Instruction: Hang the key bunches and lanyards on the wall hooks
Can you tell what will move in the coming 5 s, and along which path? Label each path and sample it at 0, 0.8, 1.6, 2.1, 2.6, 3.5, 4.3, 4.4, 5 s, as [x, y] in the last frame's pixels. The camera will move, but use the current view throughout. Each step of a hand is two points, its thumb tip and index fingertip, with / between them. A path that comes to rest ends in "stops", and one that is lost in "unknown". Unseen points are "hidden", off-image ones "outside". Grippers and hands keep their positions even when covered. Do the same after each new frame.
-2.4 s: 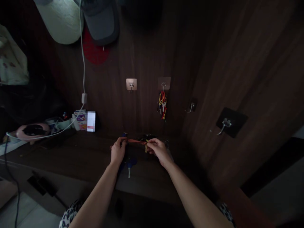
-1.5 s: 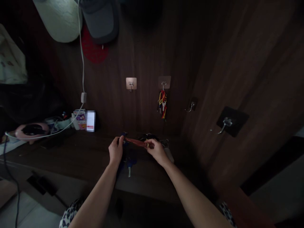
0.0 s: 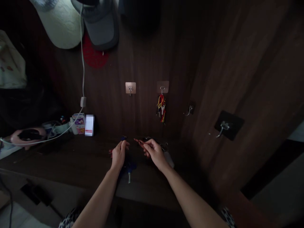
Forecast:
red cord lanyard with key: [142, 144] [164, 111] [162, 106] [162, 107] [163, 104] [163, 108] stops
left hand: [125, 141]/[129, 146] [128, 143]/[131, 149] [129, 143]/[131, 149] [129, 143]/[131, 150] [129, 144]/[131, 149] [129, 143]/[131, 150] [125, 143]/[126, 145] [123, 143]/[124, 144] [110, 148]/[111, 141]
right hand: [144, 144]/[145, 146] [166, 101]/[168, 104] [163, 94]/[166, 96] [162, 98]/[164, 98] [161, 109]/[163, 109] [156, 128]/[157, 127] [159, 143]/[157, 143] [159, 143]/[157, 143] [158, 145]/[154, 145]

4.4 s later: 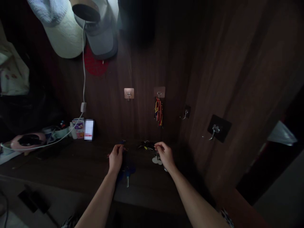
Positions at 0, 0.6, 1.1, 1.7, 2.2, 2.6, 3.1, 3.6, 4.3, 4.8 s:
keys with small red tag: [111, 154] [111, 154] [111, 154] [121, 152] [126, 154] [129, 155] [129, 152] [141, 152] [148, 156] [140, 155]
key ring with red fob: hidden hidden hidden hidden hidden hidden hidden hidden [152, 151] [144, 160]
blue key bunch with long silver key: [127, 174] [127, 174] [127, 174] [127, 174] [127, 174] [127, 174] [127, 174] [130, 172] [116, 164] [115, 164]
left hand: [122, 146]/[123, 147] [109, 152]/[110, 145] [106, 150]/[104, 145] [121, 152]/[119, 149] [124, 150]/[120, 147] [126, 153]/[127, 153] [128, 146]/[130, 146] [138, 152]/[140, 151] [140, 159]/[142, 158] [137, 153]/[138, 155]
right hand: [157, 146]/[155, 146] [156, 148]/[152, 148] [162, 150]/[158, 149] [160, 151]/[156, 151] [159, 151]/[156, 151] [160, 151]/[156, 151] [153, 148]/[149, 148] [142, 151]/[139, 149] [152, 143]/[152, 143] [145, 147]/[145, 148]

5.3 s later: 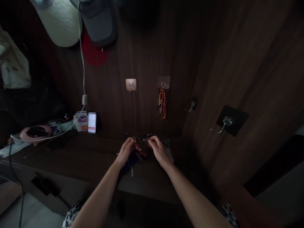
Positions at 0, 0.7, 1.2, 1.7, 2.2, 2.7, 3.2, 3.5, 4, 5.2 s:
keys with small red tag: [137, 146] [133, 149] [130, 145] [126, 127] [135, 97] [133, 100] [133, 104] stops
key ring with red fob: [144, 151] [151, 156] stops
small blue key fob: hidden hidden [135, 147] [135, 147] [135, 147] [135, 147] [135, 147] [135, 147] [135, 147] [142, 145]
left hand: [134, 140]/[135, 144] [132, 139]/[132, 143] [131, 138]/[131, 138] [126, 116]/[124, 118] [131, 87]/[130, 90] [130, 93]/[129, 95] [129, 112]/[128, 113] [125, 126]/[124, 126] [131, 138]/[131, 137] [143, 141]/[142, 143]
right hand: [149, 140]/[149, 142] [149, 148]/[147, 147] [151, 147]/[148, 147] [154, 145]/[150, 146] [157, 143]/[153, 144] [156, 142]/[153, 143] [157, 142]/[153, 143] [157, 142]/[154, 143] [157, 141]/[154, 142] [147, 143]/[144, 144]

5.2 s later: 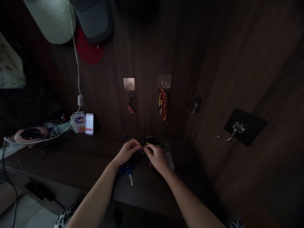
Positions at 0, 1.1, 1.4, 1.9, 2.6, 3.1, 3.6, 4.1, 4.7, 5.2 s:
small blue key fob: [141, 149] [144, 149] [138, 146] [129, 132] [128, 98] [129, 100] stops
blue fob with metal clasp: [125, 136] [125, 136] [125, 136] [125, 136] [125, 136] [125, 136] [125, 136] [125, 136] [124, 138] [132, 143]
left hand: [141, 146]/[140, 147] [144, 148]/[145, 145] [139, 141]/[141, 143] [129, 126]/[130, 129] [126, 92]/[126, 93] [126, 97]/[126, 100] [119, 118]/[120, 119] [122, 137]/[123, 134] [125, 138]/[125, 139] [132, 137]/[131, 139]
right hand: [146, 148]/[143, 149] [147, 144]/[146, 149] [150, 142]/[150, 145] [151, 144]/[150, 148] [151, 144]/[150, 148] [151, 144]/[150, 148] [151, 143]/[151, 148] [152, 143]/[152, 147] [152, 143]/[152, 147] [150, 144]/[148, 147]

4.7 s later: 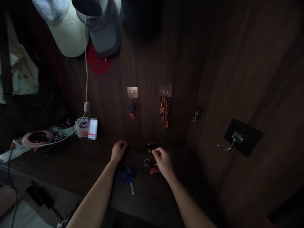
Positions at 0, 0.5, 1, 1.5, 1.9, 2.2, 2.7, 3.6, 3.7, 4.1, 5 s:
blue fob with metal clasp: [126, 144] [133, 149] [142, 152] [142, 152] [146, 151] [147, 149] [146, 150] [135, 141] [133, 139] [128, 115] [131, 108]
left hand: [126, 145]/[127, 145] [134, 143]/[133, 145] [142, 147]/[141, 149] [141, 148]/[143, 148] [143, 153]/[144, 146] [142, 152]/[141, 143] [145, 150]/[147, 150] [136, 141]/[136, 143] [134, 138]/[134, 139] [130, 111]/[130, 114] [134, 103]/[132, 106]
right hand: [154, 150]/[153, 154] [151, 151]/[150, 154] [143, 156]/[145, 155] [151, 151]/[149, 152] [155, 147]/[155, 146] [155, 147]/[155, 145] [151, 150]/[149, 148] [155, 154]/[152, 154] [154, 155]/[152, 156] stops

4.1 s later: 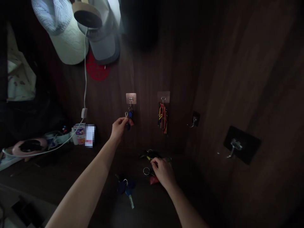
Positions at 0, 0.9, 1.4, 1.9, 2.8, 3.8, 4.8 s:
key ring with red fob: [152, 178] [152, 178] [152, 178] [152, 178] [152, 178] [143, 173] [141, 176]
blue fob with metal clasp: [127, 122] [130, 114] stops
left hand: [129, 118]/[129, 120] [133, 109]/[131, 112] [132, 119]/[129, 120] [134, 147]/[132, 145] [147, 173]/[146, 170] [140, 163]/[141, 161] [140, 164]/[139, 164]
right hand: [154, 163]/[151, 164] [154, 164]/[151, 165] [154, 164]/[151, 165] [156, 162]/[152, 162] [169, 156]/[167, 154] [146, 168]/[142, 157] [143, 165]/[142, 164]

